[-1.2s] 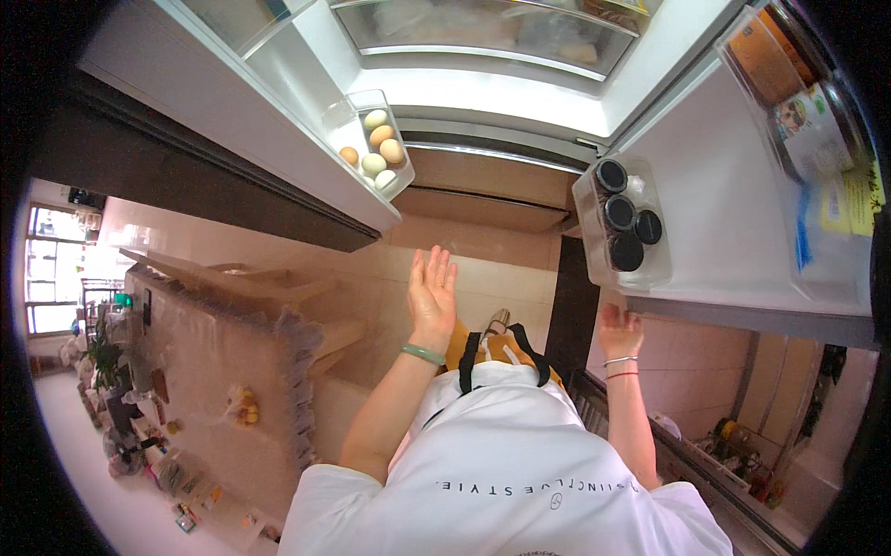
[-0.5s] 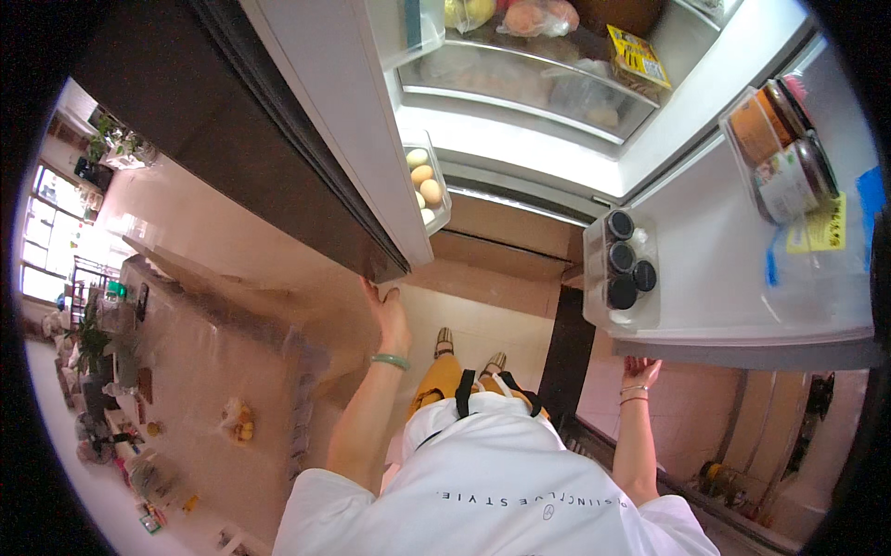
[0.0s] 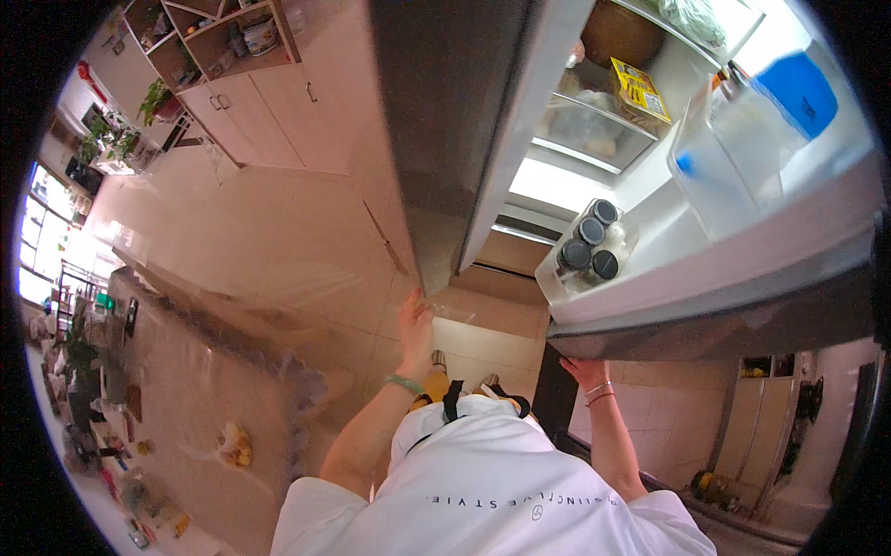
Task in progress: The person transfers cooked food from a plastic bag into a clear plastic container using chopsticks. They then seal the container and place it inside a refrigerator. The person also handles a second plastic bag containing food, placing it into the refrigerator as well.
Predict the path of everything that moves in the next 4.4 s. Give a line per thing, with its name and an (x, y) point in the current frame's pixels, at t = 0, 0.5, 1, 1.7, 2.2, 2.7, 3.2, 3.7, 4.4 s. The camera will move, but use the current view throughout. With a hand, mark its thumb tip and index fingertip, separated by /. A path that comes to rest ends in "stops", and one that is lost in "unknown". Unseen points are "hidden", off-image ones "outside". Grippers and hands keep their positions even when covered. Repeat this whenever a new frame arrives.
beige refrigerator door with egg tray: (459, 125) (432, 87) (428, 25) (436, 48) (434, 52) (436, 53) (431, 61) stops
beige refrigerator door with jar shelves: (717, 243) (688, 162) (693, 101) (688, 114) (676, 112) (665, 100) (658, 108) stops
left hand: (432, 311)/(416, 290) (459, 250)/(462, 241) (491, 205)/(499, 211) (498, 195)/(505, 206) (506, 176)/(512, 191) (513, 159)/(519, 174) (510, 161)/(518, 172) (517, 173)/(532, 188) (478, 250)/(462, 222)
right hand: (602, 340)/(580, 332) (542, 280)/(536, 283) (527, 240)/(515, 240) (548, 222)/(533, 227) (544, 211)/(533, 214) (544, 195)/(532, 200) (539, 192)/(529, 191) (553, 196)/(538, 201) (648, 162)/(609, 126)

